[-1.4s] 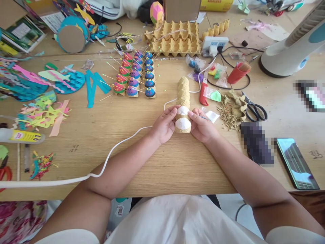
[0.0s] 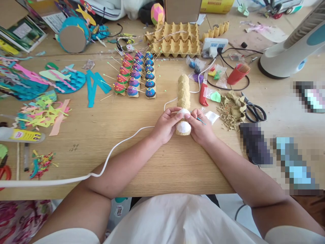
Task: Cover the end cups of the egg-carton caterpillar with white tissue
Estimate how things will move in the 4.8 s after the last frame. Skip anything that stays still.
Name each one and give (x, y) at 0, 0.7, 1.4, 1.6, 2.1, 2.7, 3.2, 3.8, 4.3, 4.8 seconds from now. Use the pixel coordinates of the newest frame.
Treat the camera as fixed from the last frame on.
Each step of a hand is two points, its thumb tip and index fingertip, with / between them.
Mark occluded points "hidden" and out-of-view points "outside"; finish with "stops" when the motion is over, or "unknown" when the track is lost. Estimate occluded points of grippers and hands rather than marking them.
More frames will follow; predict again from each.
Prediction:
left hand: (184, 109)/(181, 107) (186, 110)/(179, 103) (185, 108)/(180, 103) (185, 109)/(180, 103) (184, 109)/(180, 103) (186, 111)/(181, 105) (180, 104)/(180, 103) stops
right hand: (186, 111)/(196, 116) (187, 110)/(196, 115) (186, 111)/(197, 114) (183, 114)/(199, 116) (185, 111)/(199, 117) (186, 112)/(198, 117) (192, 107)/(196, 115) (189, 111)/(194, 111) (191, 107)/(194, 112) (191, 107)/(194, 112)

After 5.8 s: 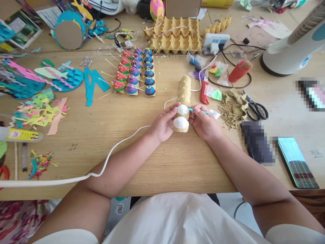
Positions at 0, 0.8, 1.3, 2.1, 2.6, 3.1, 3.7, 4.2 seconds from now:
thin blue sculpting tool: (200, 111) (201, 116) (201, 118) (202, 117) (201, 117) (202, 119) (202, 118) (199, 120)
left hand: (180, 103)/(180, 101) (173, 102)/(174, 91) stops
right hand: (195, 105)/(197, 109) (188, 109)/(195, 113) (190, 112)/(196, 115) (192, 111)/(196, 114) (189, 112)/(195, 116) (191, 113)/(196, 117) (192, 113)/(197, 116) (188, 115)/(194, 118)

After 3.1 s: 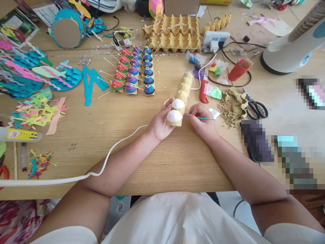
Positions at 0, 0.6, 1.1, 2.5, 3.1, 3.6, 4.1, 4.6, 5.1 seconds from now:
thin blue sculpting tool: (201, 118) (201, 117) (199, 119) (200, 105) (204, 98) (204, 100) (204, 102) (204, 114) (206, 115)
left hand: (172, 102)/(173, 92) (174, 103)/(175, 92) (173, 103)/(174, 92) (172, 103)/(175, 93) (173, 103)/(175, 96) (174, 103)/(176, 94) (175, 103)/(177, 94) (177, 103)/(178, 95) (179, 105)/(181, 98)
right hand: (190, 112)/(196, 116) (192, 112)/(196, 115) (188, 114)/(194, 117) (193, 100)/(199, 106) (198, 97)/(199, 105) (199, 97)/(199, 103) (198, 98)/(200, 105) (195, 101)/(195, 110) (193, 102)/(196, 116)

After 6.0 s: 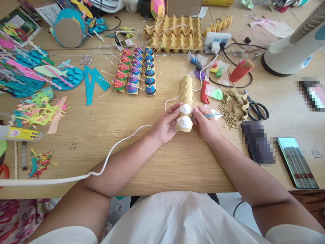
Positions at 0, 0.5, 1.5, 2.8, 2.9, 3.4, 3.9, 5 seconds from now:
thin blue sculpting tool: (207, 115) (205, 118) (204, 117) (200, 111) stops
right hand: (195, 102)/(196, 116) (191, 105)/(192, 118) (191, 105)/(191, 114) (192, 106)/(196, 110) stops

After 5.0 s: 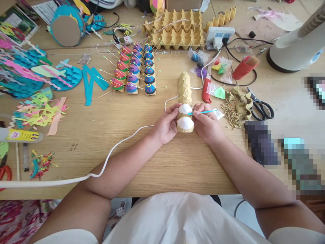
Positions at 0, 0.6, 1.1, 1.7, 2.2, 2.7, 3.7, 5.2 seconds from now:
thin blue sculpting tool: (202, 113) (203, 112) (204, 114) (203, 114) (204, 116) (205, 117) (206, 113) (209, 111)
left hand: (180, 104)/(181, 102) (180, 104)/(181, 101) (182, 105)/(182, 103) (182, 106)/(182, 103) (184, 107)/(185, 104) (185, 107)/(186, 105) (189, 110)/(186, 105) (179, 102)/(180, 103)
right hand: (194, 108)/(200, 113) (195, 107)/(201, 111) (193, 109)/(200, 113) (190, 110)/(197, 112) (191, 111)/(198, 114) (191, 112)/(200, 115) (195, 108)/(203, 111) (199, 106)/(206, 109)

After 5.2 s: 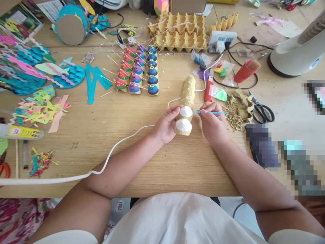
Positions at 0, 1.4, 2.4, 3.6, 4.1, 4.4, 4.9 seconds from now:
egg-carton strip with two white-covered cups: (187, 105) (188, 98) (190, 89) (192, 89) (193, 90) (192, 87) (192, 86)
thin blue sculpting tool: (212, 113) (210, 120) hidden hidden hidden hidden hidden
left hand: (182, 103)/(182, 104) (185, 105)/(184, 105) (188, 110)/(184, 110) (187, 109)/(187, 108) (186, 107)/(184, 106) (189, 110)/(184, 110) (189, 111)/(186, 112)
right hand: (201, 108)/(209, 111) (196, 108)/(196, 113) (196, 111)/(192, 116) (198, 108)/(191, 112) (195, 109)/(192, 115) stops

